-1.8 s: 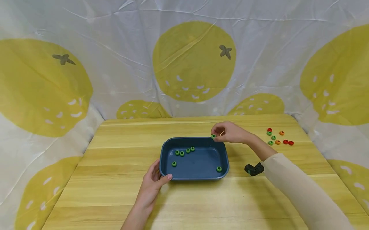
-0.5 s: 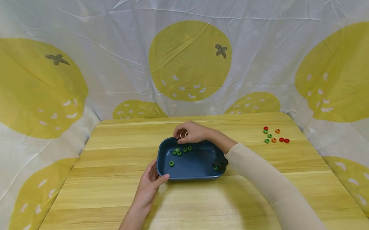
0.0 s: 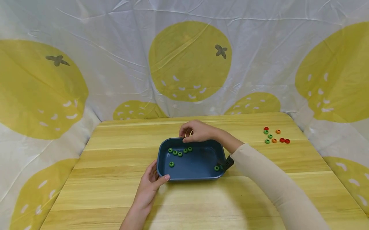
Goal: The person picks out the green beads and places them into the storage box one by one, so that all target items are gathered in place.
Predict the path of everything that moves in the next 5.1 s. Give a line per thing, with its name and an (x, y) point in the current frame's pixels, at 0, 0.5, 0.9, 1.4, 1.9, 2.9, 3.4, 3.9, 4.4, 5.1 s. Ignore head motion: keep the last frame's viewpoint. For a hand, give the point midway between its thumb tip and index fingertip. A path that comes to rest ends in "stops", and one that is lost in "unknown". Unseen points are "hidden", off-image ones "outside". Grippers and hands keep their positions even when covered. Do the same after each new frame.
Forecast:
right hand: (178, 140) (187, 137) (196, 135) (209, 131) (227, 127) (257, 135) (262, 138) stops

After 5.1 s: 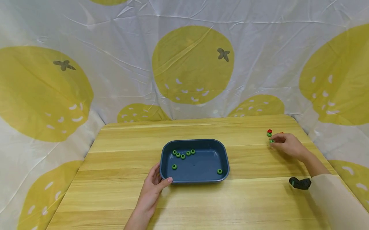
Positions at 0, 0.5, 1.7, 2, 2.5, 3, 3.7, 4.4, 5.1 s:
green bead: (272, 142) (262, 138) (240, 136) (236, 134) (226, 134) (215, 133) (195, 136) (196, 139) (215, 162)
right hand: (266, 142) (256, 140) (235, 137) (231, 136) (221, 136) (210, 136) (190, 139) (192, 142) (198, 140)

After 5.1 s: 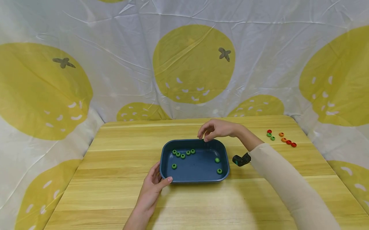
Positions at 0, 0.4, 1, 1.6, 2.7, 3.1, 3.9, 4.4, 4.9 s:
right hand: (198, 139) (206, 138) (224, 134) (246, 128) (272, 139) (271, 138) (268, 140) (270, 139) (268, 137)

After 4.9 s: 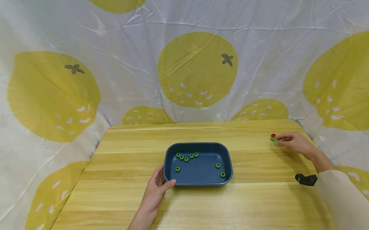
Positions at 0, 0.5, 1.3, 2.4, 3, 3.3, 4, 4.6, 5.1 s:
green bead: (276, 140) (269, 136) (251, 132) (220, 135) (203, 138) (196, 139) (185, 155) stops
right hand: (272, 141) (264, 136) (248, 134) (216, 137) (200, 140) (193, 142) (187, 143) (198, 140) (212, 136)

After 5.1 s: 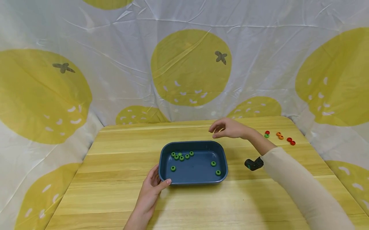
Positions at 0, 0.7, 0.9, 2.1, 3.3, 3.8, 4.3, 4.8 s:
right hand: (207, 135) (229, 125) (233, 123) (259, 128) (262, 136) (262, 136) (263, 134) (261, 132)

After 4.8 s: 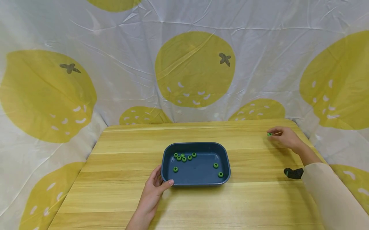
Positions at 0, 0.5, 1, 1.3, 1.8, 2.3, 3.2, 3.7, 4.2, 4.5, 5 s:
green bead: (269, 134) (263, 134) (255, 134) (249, 134) (242, 135) (233, 135) (219, 135) (209, 136) (197, 136) (191, 138) (184, 150)
right hand: (265, 135) (258, 135) (251, 135) (245, 136) (238, 136) (229, 137) (214, 136) (205, 138) (192, 139) (186, 140) (180, 142)

